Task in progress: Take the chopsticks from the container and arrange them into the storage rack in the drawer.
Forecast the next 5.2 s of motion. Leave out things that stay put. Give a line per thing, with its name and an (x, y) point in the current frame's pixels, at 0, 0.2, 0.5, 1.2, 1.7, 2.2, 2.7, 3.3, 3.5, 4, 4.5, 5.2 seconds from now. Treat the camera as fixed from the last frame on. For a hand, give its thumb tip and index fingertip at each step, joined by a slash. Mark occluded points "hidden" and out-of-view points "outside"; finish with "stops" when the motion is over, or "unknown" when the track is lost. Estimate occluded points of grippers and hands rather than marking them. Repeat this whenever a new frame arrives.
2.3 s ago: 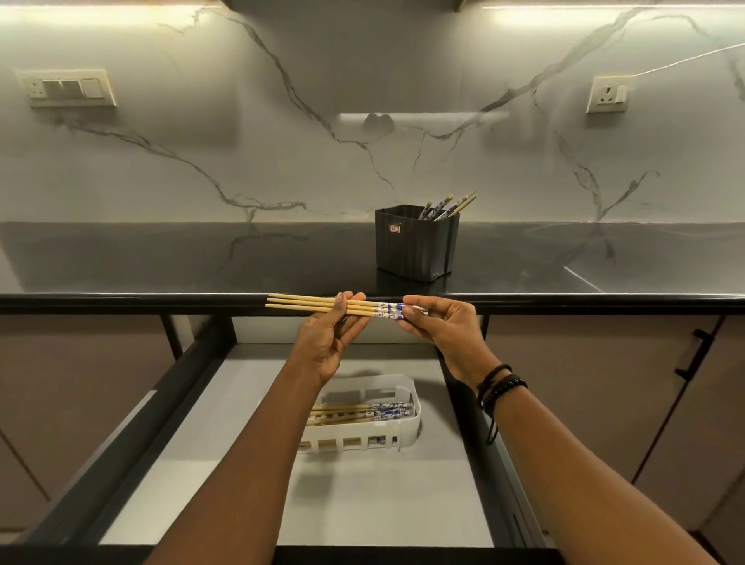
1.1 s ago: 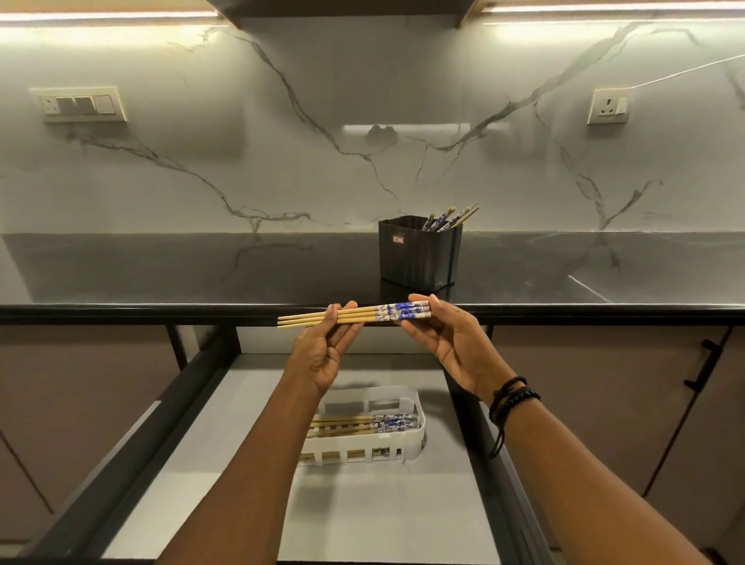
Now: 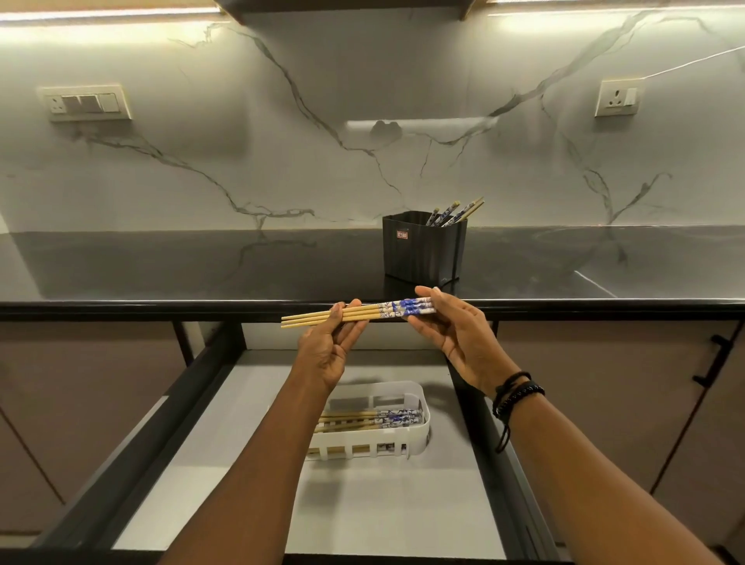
bunch of wooden chopsticks with blue-patterned ends: (359, 312) (359, 313) (351, 314) (356, 322) (350, 391) (350, 421) hidden hidden hidden hidden hidden hidden
bunch of wooden chopsticks with blue-patterned ends: hidden hidden hidden hidden hidden hidden hidden hidden hidden (444, 217) (432, 218) (430, 215)
left hand: (341, 309)/(350, 306) (342, 310)/(351, 307) (340, 309)/(348, 304) (300, 309)/(301, 310) (294, 362)/(279, 369) (293, 392)/(284, 396) (298, 373)/(285, 384) (373, 304)/(363, 289) (372, 300)/(365, 304) (373, 297)/(366, 305) (372, 302)/(367, 300) (371, 305)/(367, 295)
right hand: (436, 296)/(416, 292) (433, 298)/(415, 292) (427, 305)/(417, 296) (421, 323)/(416, 316) (405, 370)/(402, 370) (398, 393)/(398, 394) (397, 383)/(396, 373) (447, 242)/(466, 229) (460, 224)/(485, 207) (446, 221)/(463, 203) (418, 226)/(436, 194) (433, 212)/(437, 206)

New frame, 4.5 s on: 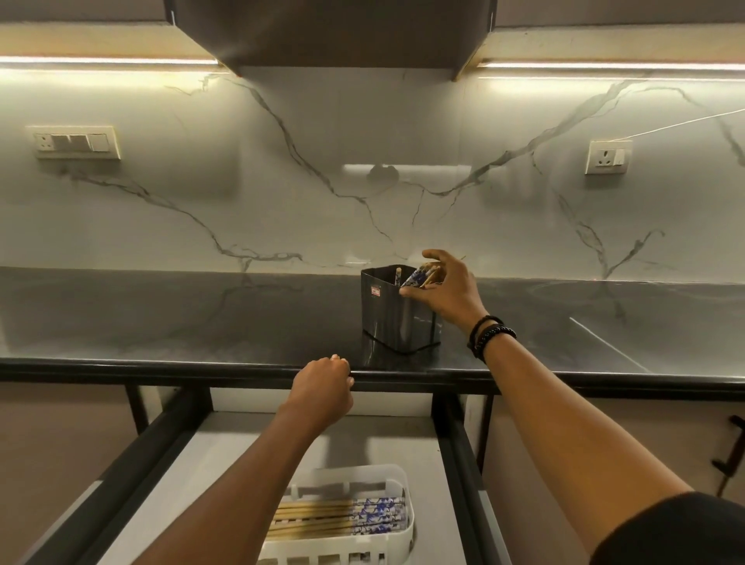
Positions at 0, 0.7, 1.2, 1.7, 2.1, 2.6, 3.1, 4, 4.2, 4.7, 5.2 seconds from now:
bunch of wooden chopsticks with blue-patterned ends: (419, 280) (417, 277) (443, 263) (479, 236) (451, 247) (382, 332) (361, 372) (349, 375) (353, 379) (363, 384) (366, 381)
left hand: (351, 371)/(346, 367) (351, 373)/(347, 360) (362, 357)/(354, 379) (397, 304)/(393, 330) (405, 285)/(412, 301) (357, 319)/(381, 334) (336, 363)/(349, 367) (317, 366)/(324, 364) (328, 371)/(333, 370) (344, 376)/(350, 373) (280, 366)/(284, 363)
right hand: (404, 289)/(424, 254) (421, 275)/(425, 268) (462, 239)/(467, 236) (525, 220)/(529, 213) (508, 255)/(514, 243) (447, 349)/(445, 336) (417, 389)/(415, 373) (435, 383)/(441, 370) (419, 392)/(420, 379) (407, 392)/(404, 389) (431, 384)/(425, 388)

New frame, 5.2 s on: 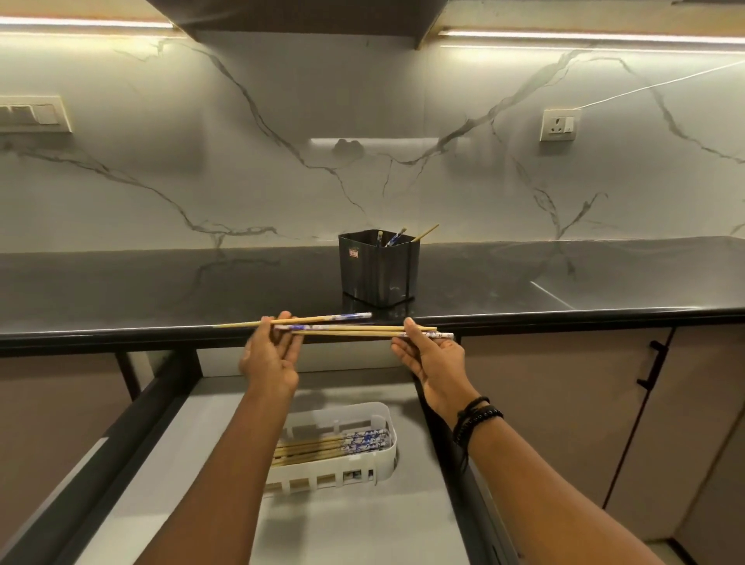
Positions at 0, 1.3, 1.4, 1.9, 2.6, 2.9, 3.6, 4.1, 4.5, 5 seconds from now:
bunch of wooden chopsticks with blue-patterned ends: (349, 328) (372, 317) (371, 320) (355, 326) (359, 403) (365, 384) (378, 370) (374, 376) (367, 379) (396, 340)
left hand: (270, 320)/(273, 319) (294, 307)/(324, 318) (299, 306)/(321, 313) (275, 304)/(287, 312) (349, 325)/(355, 344) (352, 329)/(360, 342) (386, 361)/(388, 361) (379, 363)/(388, 369) (380, 358)/(390, 368) (381, 342)/(375, 343)
right hand: (407, 324)/(402, 328) (420, 327)/(416, 330) (418, 328)/(414, 331) (416, 324)/(412, 329) (358, 364)/(354, 373) (374, 351)/(371, 354) (387, 343)/(383, 342) (387, 341)/(385, 341) (390, 339)/(388, 337) (412, 325)/(411, 323)

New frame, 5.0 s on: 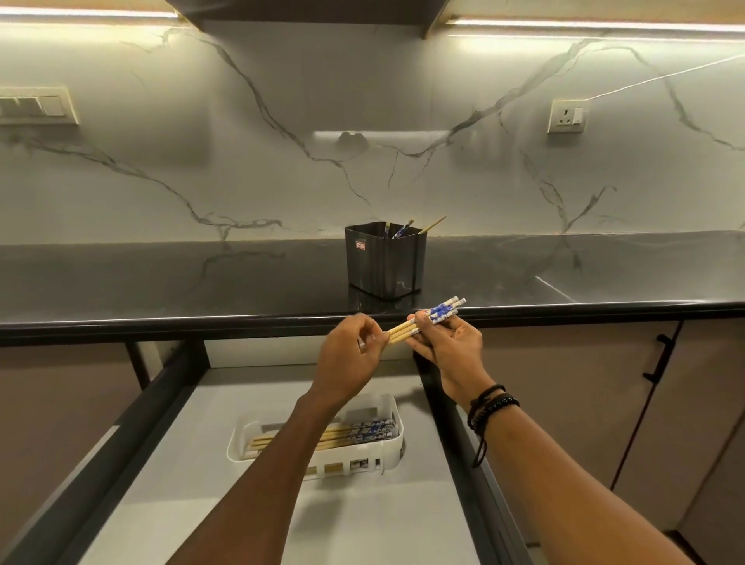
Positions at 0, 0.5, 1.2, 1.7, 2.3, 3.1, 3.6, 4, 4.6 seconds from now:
bunch of wooden chopsticks with blue-patterned ends: (403, 331) (366, 318) (345, 314) (342, 314) (339, 314) (337, 319) (336, 317) (336, 328) (335, 421)
left hand: (388, 333)/(382, 334) (366, 313)/(379, 308) (339, 308)/(351, 306) (342, 308)/(354, 306) (341, 306)/(350, 305) (336, 309)/(343, 308) (332, 308)/(341, 308) (313, 315)/(312, 315) (304, 338)/(301, 347)
right hand: (419, 316)/(418, 314) (410, 316)/(402, 316) (431, 301)/(405, 308) (423, 302)/(396, 309) (422, 302)/(396, 312) (406, 314)/(394, 316) (414, 306)/(394, 304) (399, 332)/(396, 327) (375, 401)/(374, 401)

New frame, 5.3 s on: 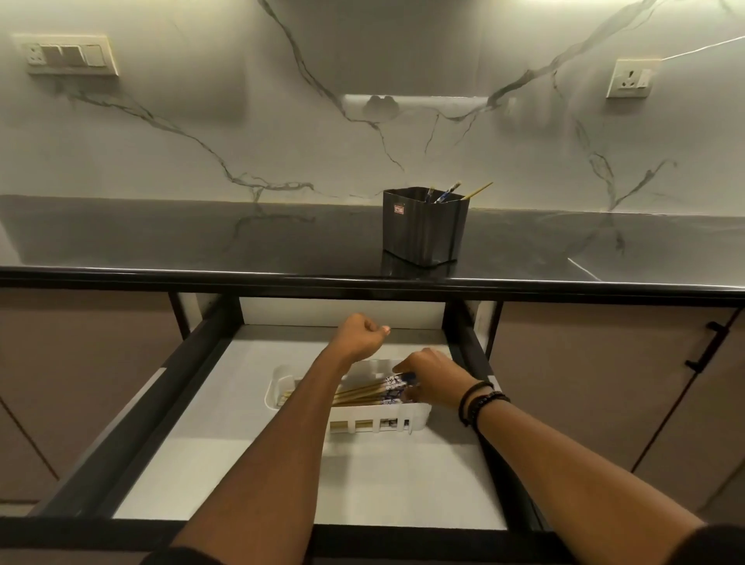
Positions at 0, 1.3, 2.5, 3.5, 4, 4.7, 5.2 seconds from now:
bunch of wooden chopsticks with blue-patterned ends: (454, 191) (454, 191) (447, 170) (391, 272) (398, 277) (396, 302) (388, 273)
left hand: (387, 327)/(382, 339) (390, 293)/(380, 265) (388, 290)/(377, 268) (347, 267)/(357, 263) (311, 259)/(315, 257) (404, 296)/(413, 276) (386, 268)/(397, 273)
right hand: (400, 387)/(394, 372) (448, 217)/(493, 196) (458, 151)/(463, 149) (444, 270)/(438, 268) (461, 270)/(463, 271) (434, 284)/(432, 274) (446, 275)/(439, 272)

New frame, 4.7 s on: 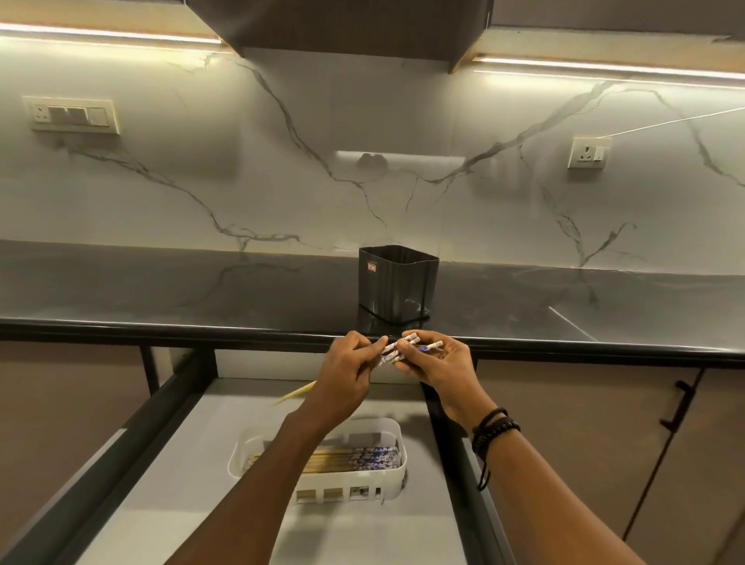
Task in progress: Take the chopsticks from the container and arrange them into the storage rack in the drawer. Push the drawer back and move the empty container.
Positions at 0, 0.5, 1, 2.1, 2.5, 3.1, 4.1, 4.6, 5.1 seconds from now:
bunch of wooden chopsticks with blue-patterned ends: (368, 362) (361, 333) (336, 332) (332, 335) (338, 334) (336, 341) (330, 460) hidden hidden
dark-framed drawer with white interior: (303, 479) (303, 479) (303, 479) (303, 479) (303, 479) (303, 479) (303, 479) outside (287, 538)
left hand: (376, 356)/(386, 336) (358, 328)/(370, 333) (324, 323)/(330, 319) (337, 327)/(343, 324) (337, 325)/(348, 324) (343, 332)/(352, 333) (321, 353)/(317, 358) outside/(330, 494) (311, 535)/(333, 386)
right hand: (403, 346)/(402, 335) (415, 337)/(410, 333) (432, 316)/(393, 328) (411, 333)/(398, 332) (415, 330)/(399, 324) (396, 351)/(391, 340) (376, 426)/(377, 428) outside/(346, 559) (366, 537)/(342, 477)

